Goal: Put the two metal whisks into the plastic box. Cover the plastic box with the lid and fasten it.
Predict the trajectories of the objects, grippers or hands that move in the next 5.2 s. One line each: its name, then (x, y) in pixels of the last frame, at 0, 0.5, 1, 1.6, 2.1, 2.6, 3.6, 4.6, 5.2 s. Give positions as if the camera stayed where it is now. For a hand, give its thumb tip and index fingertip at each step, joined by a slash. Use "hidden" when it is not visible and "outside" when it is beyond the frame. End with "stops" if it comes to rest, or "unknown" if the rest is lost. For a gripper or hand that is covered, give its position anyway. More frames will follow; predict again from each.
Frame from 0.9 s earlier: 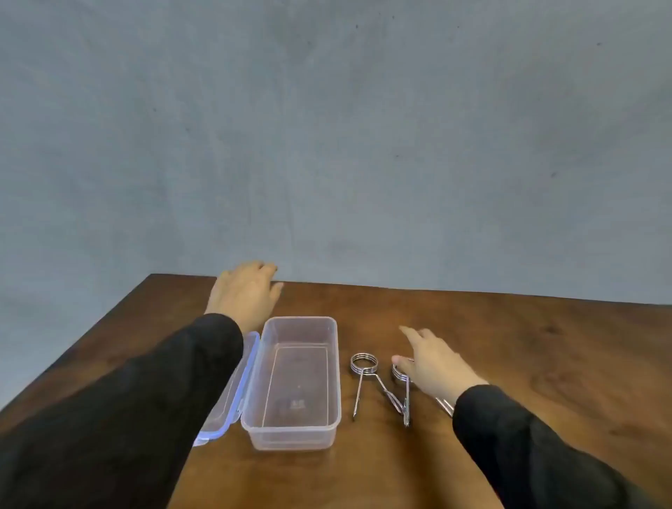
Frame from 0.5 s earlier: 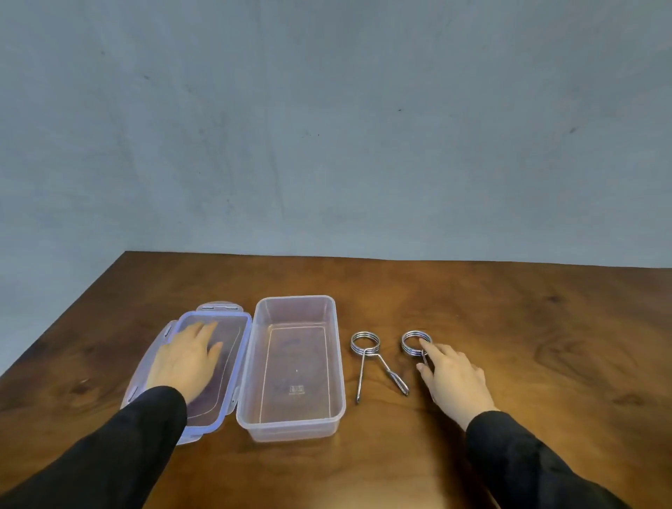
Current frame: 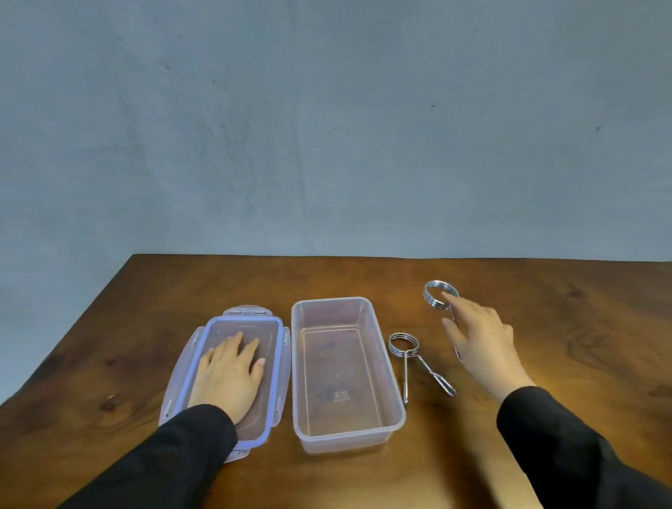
metal spring whisk: (449, 305) (320, 337) (319, 348) (324, 352) stops
metal spring whisk: (412, 356) (412, 356) (412, 356) (410, 353) (404, 291) (320, 335) (318, 338) (325, 341) (325, 341)
clear plastic lid with blue rim: (231, 379) (231, 379) (231, 379) (231, 379) (231, 379) (231, 379) (233, 381) (243, 304) (342, 335)
left hand: (259, 354)/(255, 334) (259, 353)/(253, 333) (258, 355)/(252, 334) (256, 357)/(250, 336) (260, 356)/(254, 336) (258, 354)/(252, 334) (258, 350)/(251, 340) (228, 274)/(213, 290) (288, 319)/(282, 349)
right hand: (445, 319)/(442, 295) (318, 339)/(313, 322) (311, 354)/(311, 326) (409, 375)/(414, 336) (404, 311)/(402, 279) (324, 344)/(314, 318) (313, 351)/(316, 316) (381, 312)/(386, 293) (388, 312)/(401, 347)

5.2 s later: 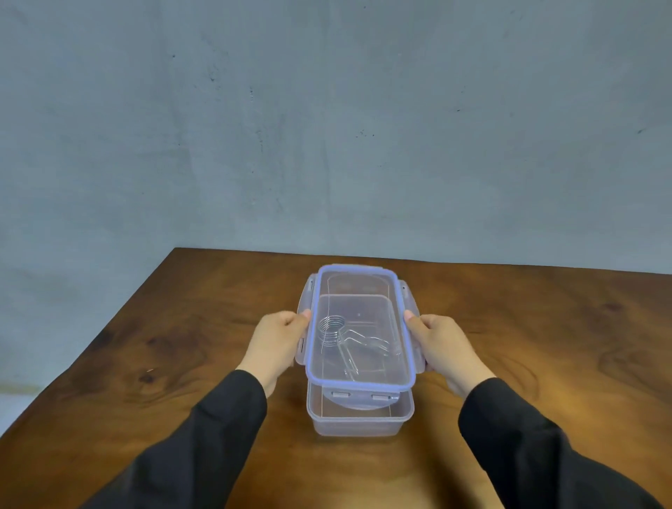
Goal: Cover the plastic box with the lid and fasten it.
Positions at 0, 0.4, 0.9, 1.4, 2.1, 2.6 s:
clear plastic lid with blue rim: (359, 330) (359, 349) (359, 355) stops
left hand: (308, 309)/(301, 337) (307, 334)/(300, 361) (308, 344)/(306, 357) (321, 353)/(313, 327) (366, 425)/(352, 350) (361, 426)/(350, 371)
right hand: (405, 309)/(416, 343) (404, 328)/(412, 360) (402, 336)/(406, 349) (401, 343)/(381, 329) (357, 296)/(362, 279) (354, 293)/(358, 300)

